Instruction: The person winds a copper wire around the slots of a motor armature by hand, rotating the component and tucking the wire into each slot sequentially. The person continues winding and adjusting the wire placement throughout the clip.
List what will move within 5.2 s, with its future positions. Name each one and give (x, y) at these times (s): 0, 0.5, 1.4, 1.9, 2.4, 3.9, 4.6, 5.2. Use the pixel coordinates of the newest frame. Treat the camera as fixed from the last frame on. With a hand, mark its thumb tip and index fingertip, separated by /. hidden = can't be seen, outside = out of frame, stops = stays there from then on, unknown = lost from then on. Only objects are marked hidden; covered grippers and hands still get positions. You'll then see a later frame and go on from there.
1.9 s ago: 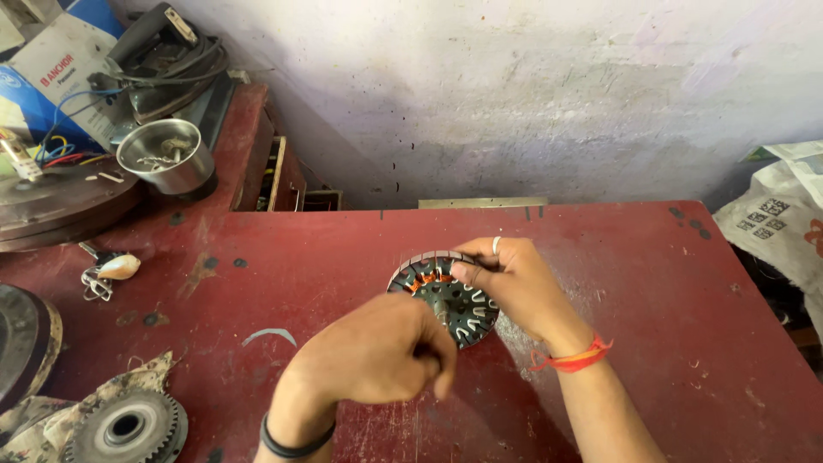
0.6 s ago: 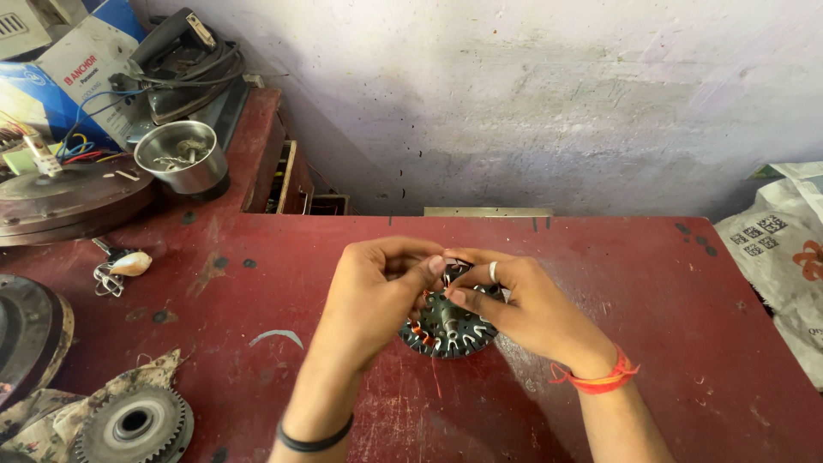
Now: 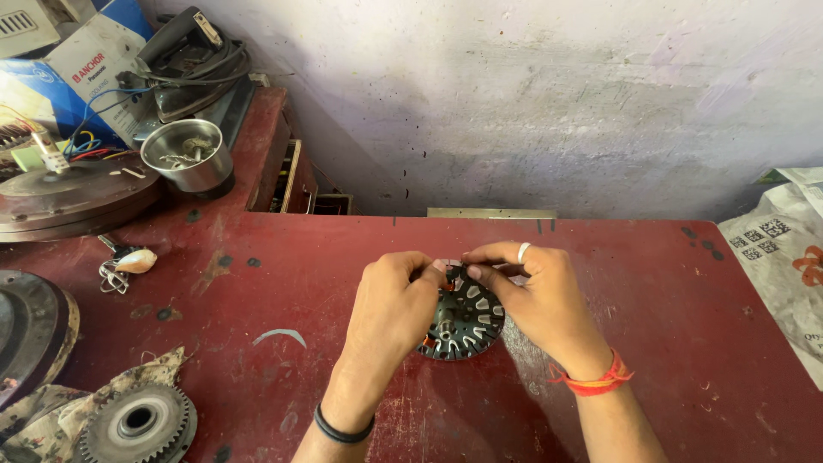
thin copper wire: (449, 277) (451, 281) (454, 291) (440, 293) (443, 308) (459, 282) (471, 279) (460, 282)
left hand: (438, 261)/(437, 277) (441, 269)/(437, 288) (445, 298)/(445, 299) (420, 320)/(436, 306) (416, 328)/(442, 329) (446, 261)/(446, 295) (464, 278)/(444, 302) (451, 272)/(448, 288)
right hand: (476, 271)/(469, 255) (480, 263)/(466, 261) (466, 257)/(460, 282) (470, 261)/(461, 282) (469, 262)/(466, 288) (488, 291)/(473, 269) (492, 258)/(484, 247) (482, 269)/(465, 257)

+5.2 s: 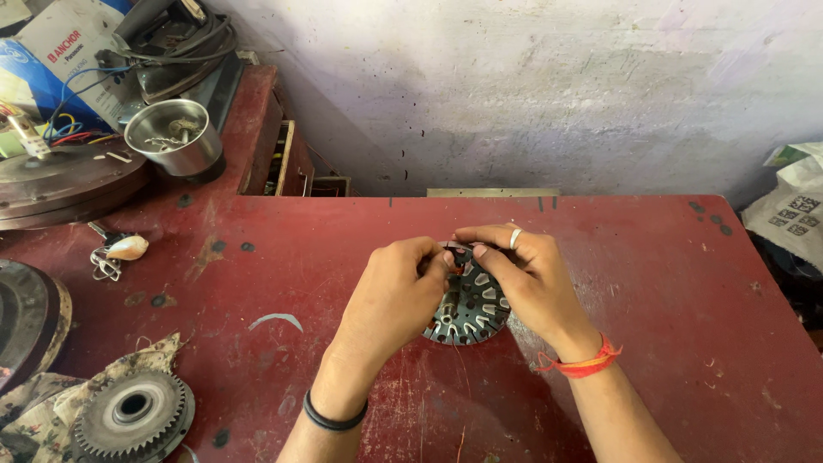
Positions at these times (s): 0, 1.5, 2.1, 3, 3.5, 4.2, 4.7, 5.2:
round slotted motor armature: (459, 295) (455, 293) (456, 292) (456, 294) (456, 293) (454, 295) (456, 294) (467, 280)
thin copper wire: (457, 261) (448, 280) (459, 275) (449, 276) (445, 272) (443, 271) (427, 371) (445, 358)
left hand: (446, 251)/(444, 268) (440, 292)/(430, 301) (451, 276)/(427, 289) (418, 280)/(437, 283) (416, 281)/(433, 285) (412, 284)/(431, 289) (457, 246)/(455, 232) (462, 251)/(452, 248)
right hand: (479, 248)/(461, 236) (467, 279)/(457, 279) (470, 278)/(458, 278) (462, 275)/(455, 258) (454, 264)/(462, 236) (453, 266)/(468, 245) (460, 262)/(474, 254) (491, 250)/(505, 242)

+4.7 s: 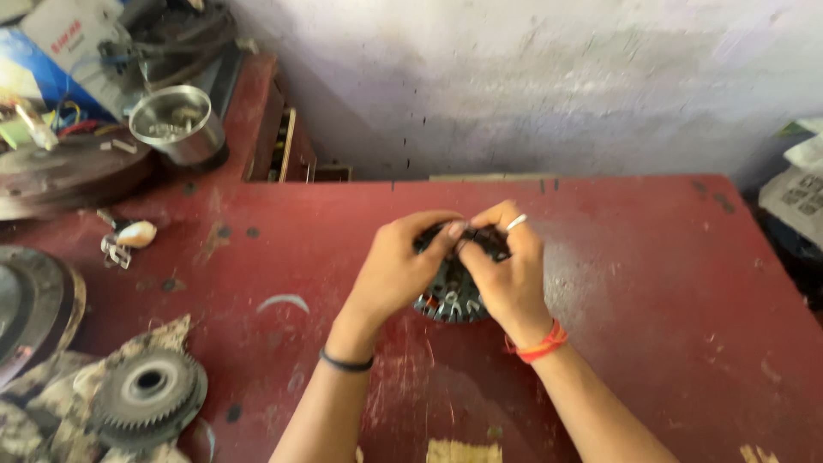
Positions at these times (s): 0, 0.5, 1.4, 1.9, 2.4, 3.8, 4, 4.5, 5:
round slotted motor armature: (458, 271) (468, 257) (470, 275) (457, 281) (460, 286) (464, 289) (460, 283) stops
thin copper wire: (431, 345) (448, 333) (451, 340) (442, 341) (443, 366) (461, 368) (463, 368) (481, 373) (463, 365)
left hand: (459, 223)/(457, 211) (464, 229)/(454, 226) (464, 241)/(447, 245) (451, 243)/(444, 244) (452, 245)/(443, 254) (459, 263)/(436, 223) stops
right hand: (462, 241)/(475, 232) (492, 228)/(505, 219) (487, 247)/(503, 236) (491, 271)/(502, 233) (469, 285)/(467, 271) (460, 295)/(464, 282) (459, 304)/(464, 290) (489, 233)/(491, 228) (473, 218)/(471, 225)

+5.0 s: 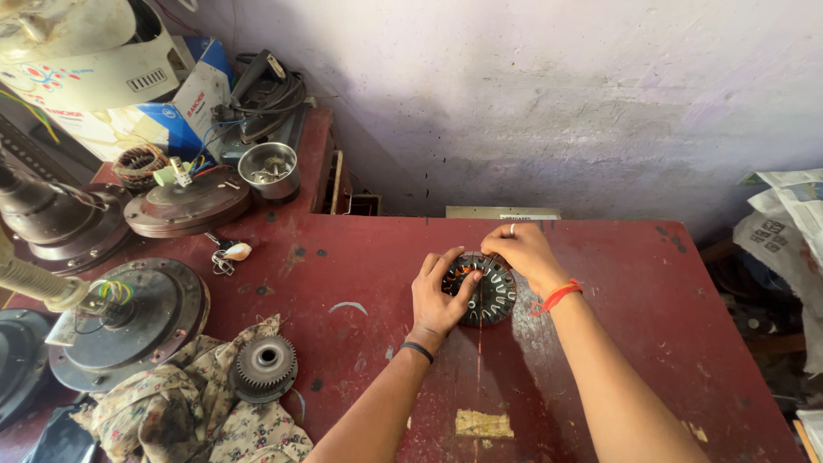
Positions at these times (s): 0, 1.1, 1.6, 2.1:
thin copper wire: (480, 347) (482, 329) (481, 341) (481, 347)
left hand: (480, 274)/(463, 249) (464, 268)/(455, 248) stops
right hand: (489, 245)/(487, 250) outside unknown

